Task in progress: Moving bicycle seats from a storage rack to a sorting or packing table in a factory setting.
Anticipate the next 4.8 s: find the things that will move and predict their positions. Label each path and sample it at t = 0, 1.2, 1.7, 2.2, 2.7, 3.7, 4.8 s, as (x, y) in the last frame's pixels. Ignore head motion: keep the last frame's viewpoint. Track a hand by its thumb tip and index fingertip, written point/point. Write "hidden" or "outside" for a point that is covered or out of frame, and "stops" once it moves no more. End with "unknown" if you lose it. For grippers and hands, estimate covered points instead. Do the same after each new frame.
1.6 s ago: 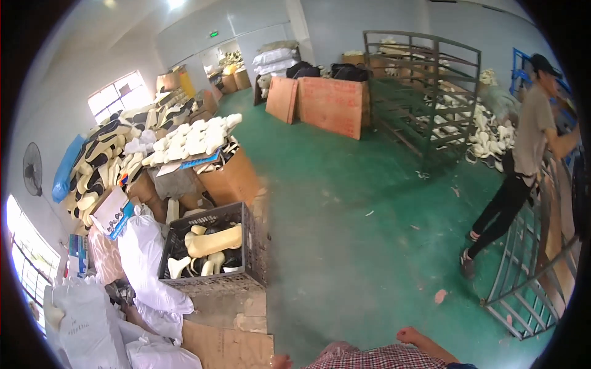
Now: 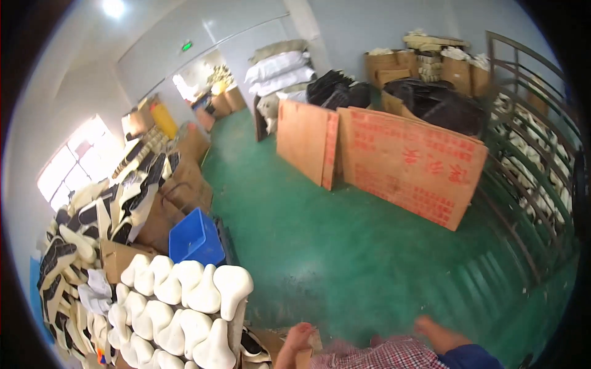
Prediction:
left hand: (311, 325)/(310, 322) (238, 223)/(238, 223) (233, 165)/(234, 166) (269, 150)/(272, 150) (278, 162)/(281, 163) (281, 166)/(284, 166) (235, 163)/(237, 162)
right hand: (417, 326)/(418, 326) (272, 163)/(272, 164) (296, 195)/(298, 196) (268, 180)/(269, 183) (242, 204)/(244, 206) (265, 181)/(268, 184) (258, 176)/(259, 178)

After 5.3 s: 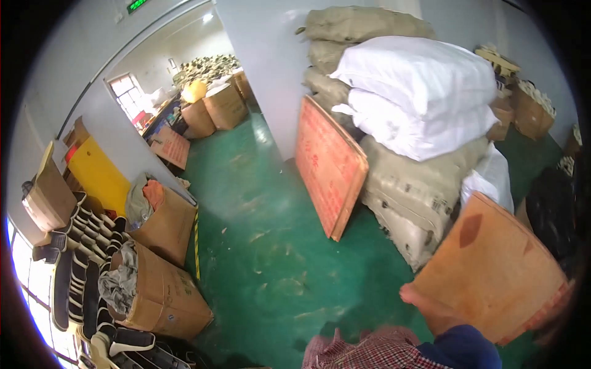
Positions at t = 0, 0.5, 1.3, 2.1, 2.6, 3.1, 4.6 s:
left hand: (264, 366)/(261, 361) (214, 245)/(217, 246) (202, 210)/(200, 210) (209, 147)/(210, 149) (229, 125)/(231, 124) (266, 109)/(268, 109) (327, 65)/(326, 65)
right hand: (400, 297)/(401, 298) (339, 223)/(338, 222) (232, 147)/(231, 148) (250, 140)/(250, 141) (279, 133)/(280, 133) (292, 105)/(293, 106) (355, 65)/(355, 66)

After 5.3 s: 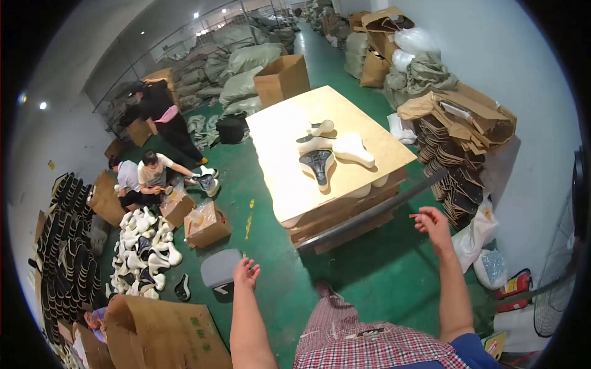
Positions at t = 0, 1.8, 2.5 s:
light plywood board: (323, 146) (302, 153) (340, 188)
bicycle seat with black underside: (318, 166) (314, 185) (376, 215)
white foam bicycle seat: (352, 149) (364, 138) (380, 140)
white and black bicycle seat: (315, 144) (295, 136) (306, 187)
small white and black seat: (320, 128) (302, 105) (291, 135)
left hand: (245, 258)/(247, 258) (239, 212)/(242, 221) (430, 307)/(424, 316)
right hand: (421, 217)/(418, 211) (423, 114)/(421, 115) (357, 113)/(354, 118)

